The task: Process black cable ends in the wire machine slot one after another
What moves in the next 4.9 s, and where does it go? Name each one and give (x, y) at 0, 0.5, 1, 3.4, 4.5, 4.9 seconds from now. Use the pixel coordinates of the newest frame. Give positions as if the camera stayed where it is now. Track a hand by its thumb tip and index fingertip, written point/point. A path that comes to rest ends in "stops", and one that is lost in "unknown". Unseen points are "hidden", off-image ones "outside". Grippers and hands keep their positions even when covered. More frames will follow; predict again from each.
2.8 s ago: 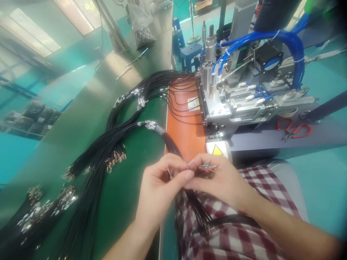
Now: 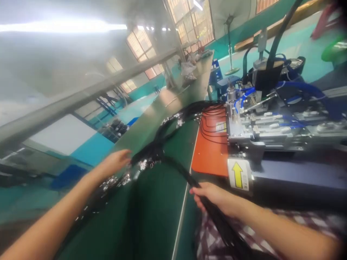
black cable bundle with clear wrap: (163, 159) (169, 156) (172, 158) (160, 154) (175, 147) (177, 147)
left hand: (141, 156)/(139, 157) (212, 206)/(210, 207) (222, 202)/(225, 202) (228, 176)/(229, 177) (221, 167)/(224, 175) (222, 168)/(223, 175)
right hand: (187, 186)/(192, 193) (228, 228)/(217, 226) (244, 231)/(233, 213) (234, 183)/(234, 181) (230, 169)/(227, 165) (230, 168)/(226, 164)

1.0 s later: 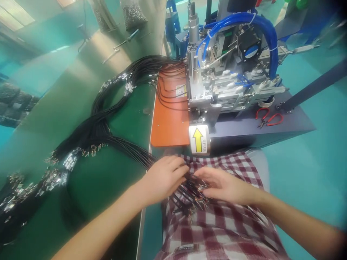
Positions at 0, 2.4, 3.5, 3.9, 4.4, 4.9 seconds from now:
black cable bundle with clear wrap: (114, 143) (90, 141) (114, 127) (117, 126) (118, 127) (120, 127)
left hand: (184, 175)/(186, 173) (188, 150)/(189, 150) (181, 141)/(184, 148) (182, 141)/(183, 149) (181, 141)/(178, 149) (180, 141)/(181, 149)
right hand: (202, 194)/(193, 181) (194, 155)/(194, 152) (190, 140)/(186, 137) (190, 139)/(186, 135) (188, 139)/(184, 137) (181, 134)/(183, 138)

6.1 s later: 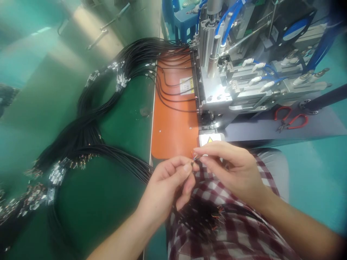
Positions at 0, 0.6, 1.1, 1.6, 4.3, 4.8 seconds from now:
black cable bundle with clear wrap: (100, 151) (117, 155) (97, 151) (99, 145) (110, 100) (108, 101)
left hand: (193, 163)/(198, 173) (219, 200)/(222, 187) (194, 165)/(196, 170) (185, 160)/(189, 170) (197, 180)/(198, 175) (125, 97)/(123, 89)
right hand: (204, 157)/(195, 155) (222, 197)/(220, 201) (208, 157)/(203, 151) (194, 143)/(185, 139) (200, 212)/(187, 184) unknown

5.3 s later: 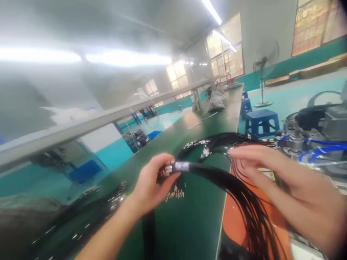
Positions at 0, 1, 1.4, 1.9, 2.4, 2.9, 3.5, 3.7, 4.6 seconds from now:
black cable bundle with clear wrap: (187, 168) outside outside outside outside outside (200, 254) (208, 254) (197, 223)
left hand: (173, 172)/(173, 160) outside outside outside outside outside outside/(193, 253) outside/(202, 243) (191, 255)/(189, 241)
right hand: (232, 165)/(220, 158) outside outside outside outside outside (208, 259)/outside (215, 231)/(224, 245) (219, 206)/(228, 218)

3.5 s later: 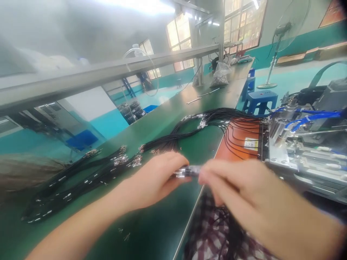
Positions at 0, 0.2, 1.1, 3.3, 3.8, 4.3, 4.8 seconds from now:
black cable bundle with clear wrap: (192, 172) (197, 175) (190, 161) (196, 146) (217, 144) (202, 135) (214, 135)
left hand: (188, 177)/(186, 175) (189, 183)/(194, 167) (186, 174)/(184, 170) (195, 150)/(205, 143) (209, 145)/(213, 147) (205, 154)/(224, 151) (226, 155)/(237, 152)
right hand: (200, 170)/(209, 192) (204, 165)/(209, 173) (209, 153)/(215, 160) outside/(271, 256) (233, 225)/(222, 211) (244, 210)/(229, 208) (239, 195)/(229, 200)

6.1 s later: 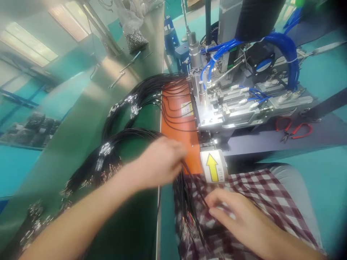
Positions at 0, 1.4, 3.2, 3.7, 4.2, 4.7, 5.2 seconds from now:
black cable bundle with clear wrap: (136, 132) (123, 136) stops
single black cable: (194, 184) (196, 175) (166, 151) (169, 145) stops
left hand: (176, 162)/(177, 164) (184, 179)/(186, 183) (148, 102)/(149, 101) (213, 153)/(212, 156) (210, 153)/(211, 146) (206, 152)/(209, 149) (204, 147)/(202, 156)
right hand: (211, 209)/(211, 212) (208, 179)/(205, 181) (217, 160)/(219, 171) (224, 154)/(220, 156) (216, 153)/(215, 155) (214, 156)/(216, 165) (212, 156)/(213, 165)

